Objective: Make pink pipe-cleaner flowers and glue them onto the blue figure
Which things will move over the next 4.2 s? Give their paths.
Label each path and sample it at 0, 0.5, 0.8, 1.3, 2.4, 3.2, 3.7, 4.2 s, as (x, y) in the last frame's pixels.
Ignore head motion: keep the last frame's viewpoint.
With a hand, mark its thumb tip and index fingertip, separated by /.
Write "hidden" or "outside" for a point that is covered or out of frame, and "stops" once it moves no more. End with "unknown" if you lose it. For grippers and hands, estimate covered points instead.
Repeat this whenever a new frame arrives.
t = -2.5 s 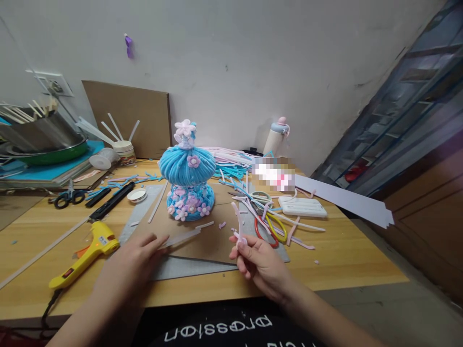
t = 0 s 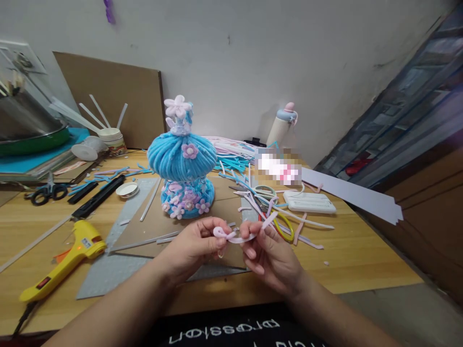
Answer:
pink pipe cleaner: (231, 236) (236, 242) (233, 232) (230, 231) (225, 225) (230, 234) (230, 235) (230, 238)
left hand: (230, 238)/(227, 234) (241, 249)/(236, 249) (226, 227)/(223, 223) (227, 232)/(224, 225) (221, 222)/(217, 217) (227, 236)/(223, 228) stops
right hand: (259, 232)/(251, 233) (251, 218)/(244, 215) (256, 219)/(250, 217) (245, 232)/(248, 236) (232, 226)/(232, 225) (237, 235)/(236, 225) (235, 239)/(239, 236) (235, 243)/(238, 240)

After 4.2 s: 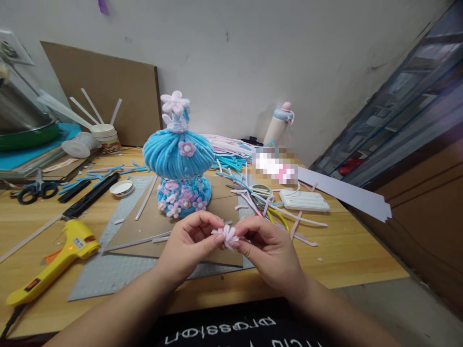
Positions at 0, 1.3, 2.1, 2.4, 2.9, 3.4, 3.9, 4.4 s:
left hand: (224, 236)/(221, 228) (229, 246)/(234, 234) (231, 243)/(220, 238) (229, 244)/(220, 244) (226, 244)/(216, 251) (224, 251)/(219, 257) (220, 250)/(219, 260) (219, 234)/(220, 237)
right hand: (233, 241)/(235, 238) (238, 239)/(232, 227) (233, 244)/(226, 225) (233, 241)/(231, 237) (233, 241)/(235, 237) (233, 246)/(235, 245) (233, 247)/(235, 245) (241, 226)/(240, 225)

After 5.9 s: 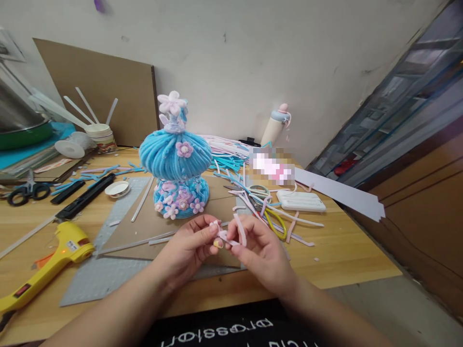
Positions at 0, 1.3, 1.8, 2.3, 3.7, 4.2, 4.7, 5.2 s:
pink pipe cleaner: (229, 234) (223, 224) (234, 250) (227, 243) (219, 239) (224, 228) (227, 238) (219, 288)
left hand: (220, 226)/(219, 226) (227, 233)/(222, 230) (226, 246)/(238, 256) (229, 242)/(224, 242) (227, 238)/(221, 226) (226, 235)/(221, 224) (175, 235)/(181, 237) (227, 306)/(230, 286)
right hand: (232, 248)/(238, 247) (228, 233)/(227, 238) (224, 240)/(227, 244) (229, 244)/(234, 241) (231, 238)/(225, 238) (233, 225)/(232, 235) (274, 238)/(291, 256) (232, 288)/(246, 310)

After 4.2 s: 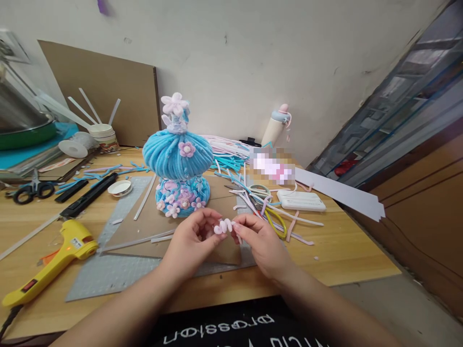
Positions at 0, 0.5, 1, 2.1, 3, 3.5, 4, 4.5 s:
pink pipe cleaner: (225, 227) (228, 235) (220, 283) (250, 289) (260, 274) (258, 278) outside (242, 266)
left hand: (227, 233)/(222, 222) (177, 233)/(184, 235) (228, 300)/(231, 282) (171, 326)/(173, 335) (209, 322)/(203, 339) (202, 316)/(199, 333) (235, 299)/(248, 299) (239, 268)/(233, 269)
right hand: (234, 223)/(233, 233) (274, 235)/(291, 253) (233, 284)/(247, 304) (321, 259)/(315, 268) (288, 248)/(272, 252) (296, 224)/(285, 225) (255, 302)/(262, 341) (250, 273)/(252, 288)

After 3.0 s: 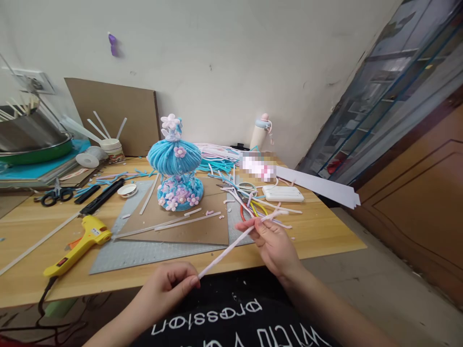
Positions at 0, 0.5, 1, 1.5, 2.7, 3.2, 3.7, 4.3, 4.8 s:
pink pipe cleaner: (237, 241) (236, 244) (227, 286) (216, 224) (227, 229) (226, 231) (227, 230) (222, 221) (218, 219)
pair of translucent glue sticks: (174, 225) (174, 225) (174, 225) (174, 225) (164, 225) (170, 227) (179, 205) (203, 195) (214, 215)
left hand: (199, 276)/(196, 292) (195, 275)/(193, 291) (206, 232)/(211, 227) (213, 224)/(212, 228) (162, 228)/(161, 227) (169, 228)/(172, 231) (181, 199)/(191, 197) (204, 201)/(210, 206) (215, 222)/(218, 233)
right hand: (256, 219)/(246, 224) (262, 202)/(254, 204) (216, 231)/(220, 251) (219, 225)/(223, 237) (232, 231)/(227, 235) (232, 232)/(226, 237) (232, 232)/(227, 236) (226, 224)/(221, 228) (220, 221)/(219, 230)

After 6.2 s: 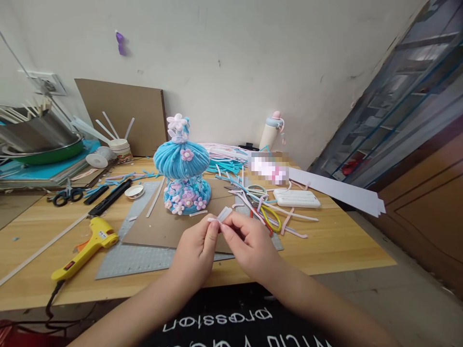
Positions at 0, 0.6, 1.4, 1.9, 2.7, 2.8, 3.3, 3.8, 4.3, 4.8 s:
pink pipe cleaner: (216, 221) (216, 223) (264, 268) (218, 236) (226, 259) (223, 253) (216, 239) (219, 259) (217, 238) (224, 271)
pair of translucent glue sticks: (223, 216) (223, 220) (223, 234) (221, 247) (216, 270) (216, 265) (212, 243) (212, 243) (212, 243) (148, 254)
left hand: (217, 223)/(219, 239) (217, 223)/(215, 241) (220, 237)/(217, 260) (222, 239)/(218, 256) (226, 273)/(208, 287) (224, 258)/(210, 276) (215, 235)/(211, 255) (218, 261)/(208, 278) (216, 237)/(211, 255) (219, 274)/(207, 291)
right hand: (222, 226)/(221, 237) (221, 230)/(222, 239) (224, 240)/(233, 245) (228, 239)/(229, 245) (227, 270)/(234, 262) (227, 264)/(231, 260) (227, 249)/(223, 259) (221, 265)/(227, 264) (223, 248)/(225, 253) (226, 284)/(231, 277)

